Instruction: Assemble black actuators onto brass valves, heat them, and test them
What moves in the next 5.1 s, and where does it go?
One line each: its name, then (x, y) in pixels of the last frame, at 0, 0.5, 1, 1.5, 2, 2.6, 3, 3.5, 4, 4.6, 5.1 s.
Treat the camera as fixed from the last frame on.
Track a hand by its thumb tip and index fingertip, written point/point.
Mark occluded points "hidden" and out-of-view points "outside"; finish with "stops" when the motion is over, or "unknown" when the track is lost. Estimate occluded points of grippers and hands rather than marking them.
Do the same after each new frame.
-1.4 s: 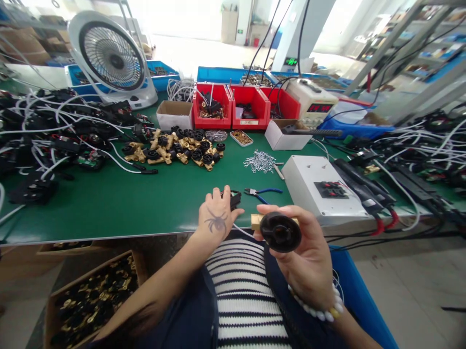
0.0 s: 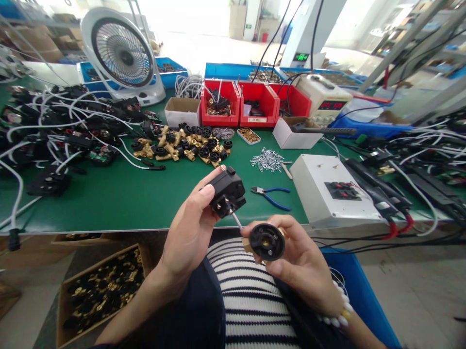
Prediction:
brass valve with black collar: (265, 241) (269, 250) (251, 238) (262, 240) (269, 221) (261, 224) (242, 200) (241, 199) (244, 203) (246, 208) (246, 210)
black actuator with white cable: (226, 192) (224, 192) (233, 197) (254, 205) (270, 188) (255, 202) (236, 188) (236, 189) (238, 191) (241, 194) (243, 195)
small metal wire clip: hidden hidden hidden hidden hidden hidden hidden hidden (262, 162) (257, 171) (248, 196)
left hand: (208, 183)/(224, 170) (202, 184)/(220, 170) (220, 197)/(227, 169) (252, 215)/(253, 169) (272, 234)/(256, 175) (264, 232)/(250, 196) (246, 205)/(230, 185) (244, 205)/(231, 184) (245, 209)/(233, 184) (249, 214)/(236, 185) (250, 217)/(239, 186)
right hand: (268, 265)/(269, 230) (266, 268)/(273, 237) (260, 255)/(251, 220) (269, 242)/(260, 221) (283, 216)/(275, 204) (281, 191)/(257, 191) (257, 160)/(257, 153) (252, 161)/(254, 161) (258, 159)/(257, 154) (256, 168)/(258, 171) (254, 191)/(254, 192)

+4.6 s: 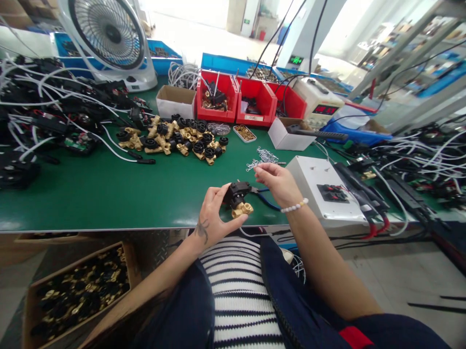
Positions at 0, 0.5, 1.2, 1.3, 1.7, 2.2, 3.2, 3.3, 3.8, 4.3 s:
dark grey mallet: (312, 132) (312, 132) (312, 132) (312, 132) (312, 132) (309, 130) (282, 195) (340, 167) (384, 145) (275, 202)
small metal wire clip: (253, 170) (245, 195) (237, 199) (236, 199) (239, 199) (239, 201) (239, 200) (240, 200) (240, 201) hidden
right hand: (253, 167)/(254, 170) (252, 191)/(251, 192) (242, 194)/(241, 200) (241, 194)/(241, 201) (268, 154)/(275, 140) (320, 120)/(315, 131) (311, 214)/(317, 226) (335, 204)/(331, 216) (352, 197)/(342, 211) (311, 219)/(324, 234)

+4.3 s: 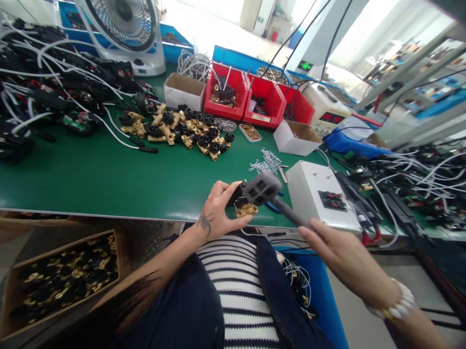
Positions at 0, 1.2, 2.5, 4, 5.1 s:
dark grey mallet: (278, 204) (294, 195) hidden (276, 206) (270, 204)
right hand: (315, 224)/(324, 240) (289, 224)/(298, 232) unknown

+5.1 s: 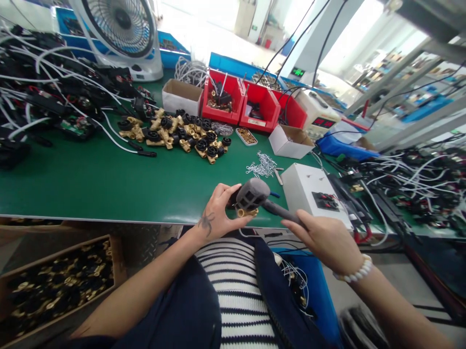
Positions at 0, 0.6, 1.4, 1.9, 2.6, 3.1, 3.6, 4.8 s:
brass valve with black collar: (246, 211) (248, 211) (248, 211) (249, 210) (282, 233) (302, 249) (274, 236) (224, 201)
black actuator with white cable: (235, 197) (235, 197) (235, 199) (244, 195) (279, 201) (297, 210) (273, 202) (230, 186)
dark grey mallet: (268, 206) (273, 203) (267, 204) (308, 141) (317, 137) (317, 137) (317, 137) (343, 105)
small metal wire clip: hidden hidden hidden hidden (279, 218) (298, 232) (266, 217) hidden
left hand: (250, 216)/(245, 188) (251, 217)/(246, 189) (251, 216)/(246, 190) (251, 216)/(243, 189) (294, 250)/(283, 213) (286, 230)/(294, 230) (269, 225)/(263, 203) (229, 207)/(219, 171)
right hand: (291, 223)/(305, 232) (294, 221)/(307, 231) (282, 217)/(298, 226) (308, 130)/(299, 142) (290, 218)/(283, 183) (308, 227)/(300, 191) (282, 207)/(271, 192) (313, 122)/(313, 126)

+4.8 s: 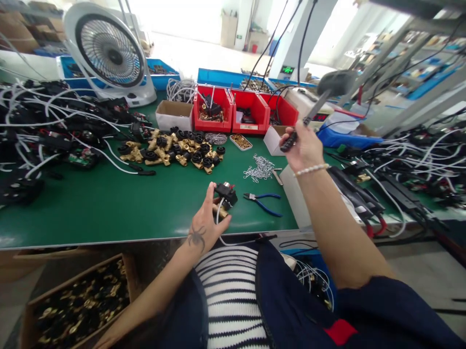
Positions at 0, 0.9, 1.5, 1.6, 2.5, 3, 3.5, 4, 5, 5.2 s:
brass valve with black collar: (222, 210) (225, 210) (225, 209) (224, 209) (224, 210) (224, 211) (231, 209) (240, 226) (281, 269) (283, 267)
black actuator with white cable: (226, 195) (230, 193) (230, 193) (230, 194) (230, 194) (230, 194) (239, 192) (243, 195) (273, 220) (274, 218)
dark grey mallet: (322, 103) (261, 211) (290, 202) (274, 207) (278, 210) (255, 215) (301, 130) (296, 137) stops
small metal wire clip: hidden hidden hidden hidden hidden hidden hidden (240, 217) (276, 249) (276, 246)
left hand: (228, 216)/(212, 182) (229, 215)/(221, 185) (228, 214)/(221, 185) (228, 214)/(221, 185) (227, 214)/(221, 186) (227, 215)/(221, 187) (236, 216)/(228, 190) (253, 232)/(232, 192) (264, 248)/(264, 208) (266, 246)/(257, 202)
right hand: (298, 122)/(297, 126) (280, 228)/(293, 242) (288, 225)/(294, 240) (283, 227)/(293, 241) (277, 230)/(283, 240) (268, 229)/(282, 241) (299, 135)/(301, 135) (271, 211)/(271, 171) (295, 247)/(297, 203) (294, 246)/(295, 203)

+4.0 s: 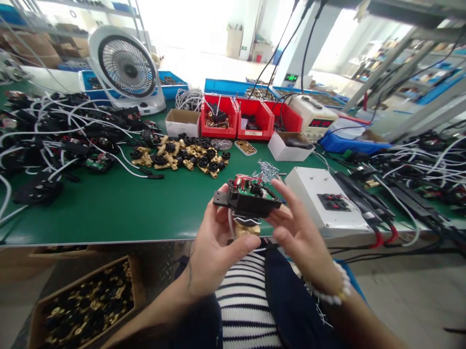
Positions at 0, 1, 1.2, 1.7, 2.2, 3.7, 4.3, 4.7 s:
brass valve with black collar: (247, 228) (287, 268) (288, 266) (275, 261) (280, 269) hidden (278, 263) (279, 259)
black actuator with white cable: (249, 198) (279, 222) (279, 219) (266, 221) (273, 225) (279, 240) (269, 222) (270, 219)
small metal wire clip: (246, 219) (281, 249) (282, 246) (270, 245) (274, 248) hidden (276, 246) (272, 238)
left hand: (259, 233)/(239, 195) (270, 249)/(270, 210) (272, 247)/(263, 204) (257, 214)/(264, 215) (257, 214)/(270, 219) (296, 274)/(271, 216) (267, 227)/(266, 215) (261, 219)/(271, 223)
right hand: (276, 214)/(276, 176) (299, 248)/(301, 206) (299, 247)/(299, 206) (313, 169)/(314, 168) (304, 173)/(308, 175) (311, 167)/(312, 175) stops

